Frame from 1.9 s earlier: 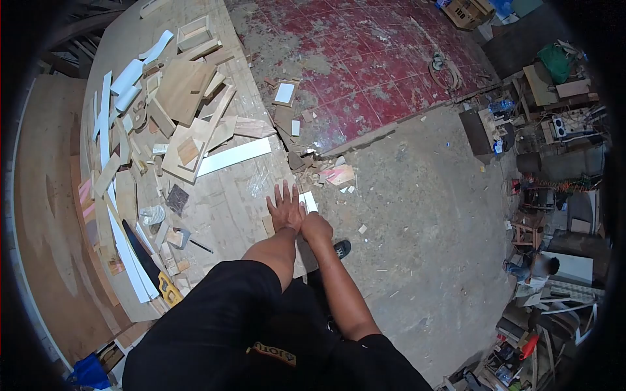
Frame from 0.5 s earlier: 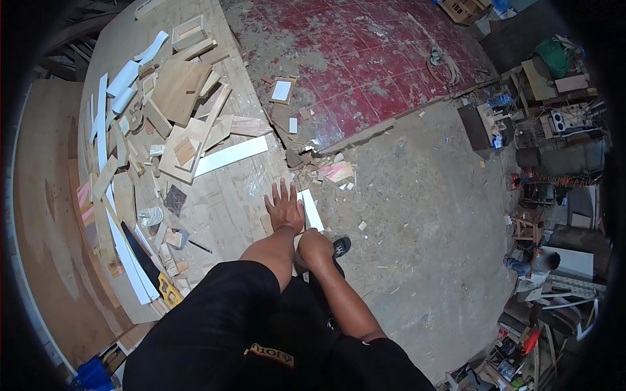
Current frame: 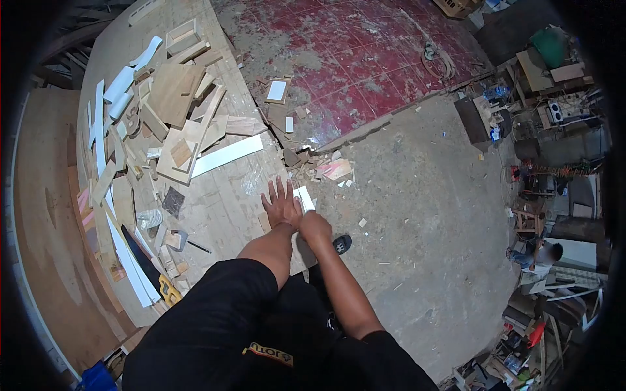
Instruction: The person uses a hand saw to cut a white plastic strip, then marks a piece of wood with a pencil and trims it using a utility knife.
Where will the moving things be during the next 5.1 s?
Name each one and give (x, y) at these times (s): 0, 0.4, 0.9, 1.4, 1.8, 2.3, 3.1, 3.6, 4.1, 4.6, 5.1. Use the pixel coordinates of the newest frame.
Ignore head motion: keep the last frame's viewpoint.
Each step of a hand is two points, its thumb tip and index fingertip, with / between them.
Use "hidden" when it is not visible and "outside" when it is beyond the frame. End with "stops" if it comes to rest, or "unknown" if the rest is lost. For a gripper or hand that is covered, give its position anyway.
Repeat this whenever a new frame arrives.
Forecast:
right hand: (306, 221)/(310, 222) (313, 233)/(317, 233) (314, 239)/(316, 239) (314, 236)/(318, 236) (307, 219)/(311, 220) (306, 218)/(310, 218) (314, 238)/(316, 239) (312, 236)/(315, 237) (311, 233)/(312, 234) (305, 229)/(309, 231) (298, 214)/(306, 222)

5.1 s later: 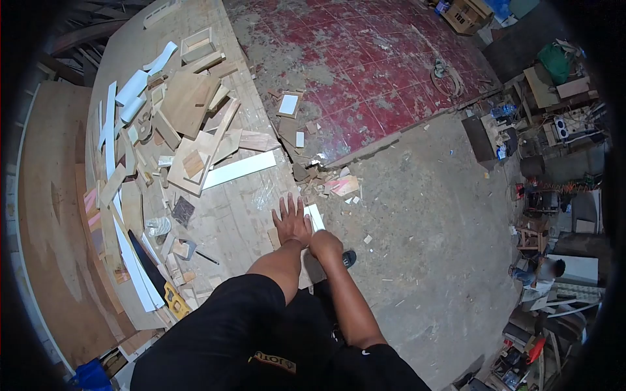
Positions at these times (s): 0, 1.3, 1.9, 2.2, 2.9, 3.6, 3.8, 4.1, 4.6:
black utility knife: hidden hidden hidden (319, 250) (318, 243) (317, 237) (320, 247) hidden hidden
right hand: (309, 232)/(315, 240) (316, 237)/(321, 234) (310, 228)/(315, 232) (321, 257)/(324, 256) (314, 239)/(317, 237) (319, 241)/(322, 241) (323, 252)/(327, 251) (315, 242)/(321, 238) (317, 241)/(321, 239)

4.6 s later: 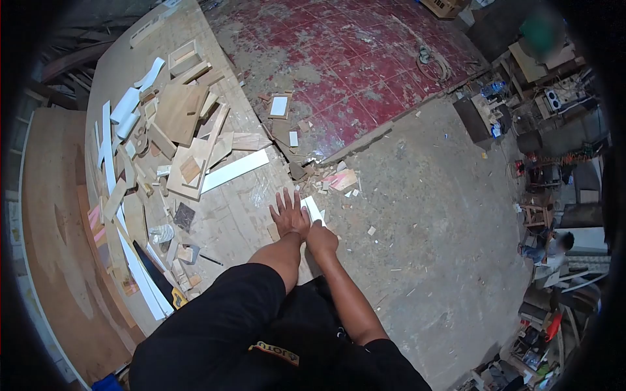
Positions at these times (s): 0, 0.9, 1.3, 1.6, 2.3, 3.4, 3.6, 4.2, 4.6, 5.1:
right hand: (315, 231)/(319, 230) (313, 234)/(318, 233) (321, 247)/(325, 246) (310, 232)/(315, 230) (313, 238)/(317, 236) (315, 239)/(322, 241) (310, 226)/(314, 229) (306, 222)/(310, 223) (314, 234)/(318, 236) (318, 238)/(321, 240)

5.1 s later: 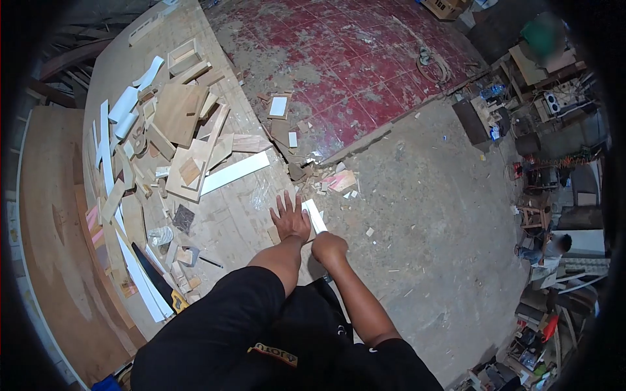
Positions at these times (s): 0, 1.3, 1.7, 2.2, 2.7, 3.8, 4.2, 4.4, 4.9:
black utility knife: hidden (313, 238) (325, 244) (324, 244) (317, 229) hidden hidden hidden hidden

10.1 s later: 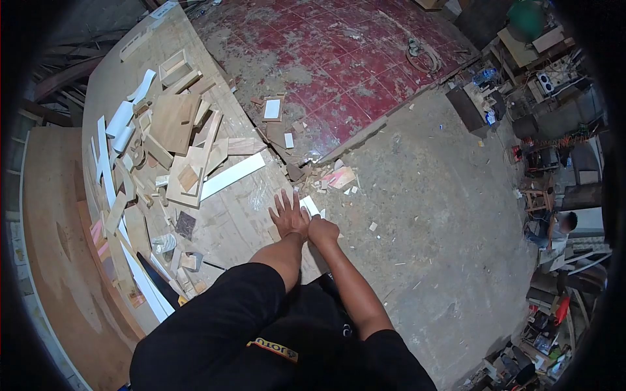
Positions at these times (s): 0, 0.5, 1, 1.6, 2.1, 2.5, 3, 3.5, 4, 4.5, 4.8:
black utility knife: hidden (310, 220) (318, 226) (317, 226) (314, 222) (321, 235) (320, 235) (320, 240) (320, 229) hidden hidden
right hand: (316, 226)/(318, 227) (315, 231)/(319, 230) (313, 228)/(318, 221) (311, 224)/(311, 216) (307, 215)/(307, 210) (314, 226)/(314, 222) (314, 225)/(313, 221) (313, 230)/(312, 224) (322, 236)/(324, 233) (317, 240)/(322, 242) (316, 233)/(320, 234)

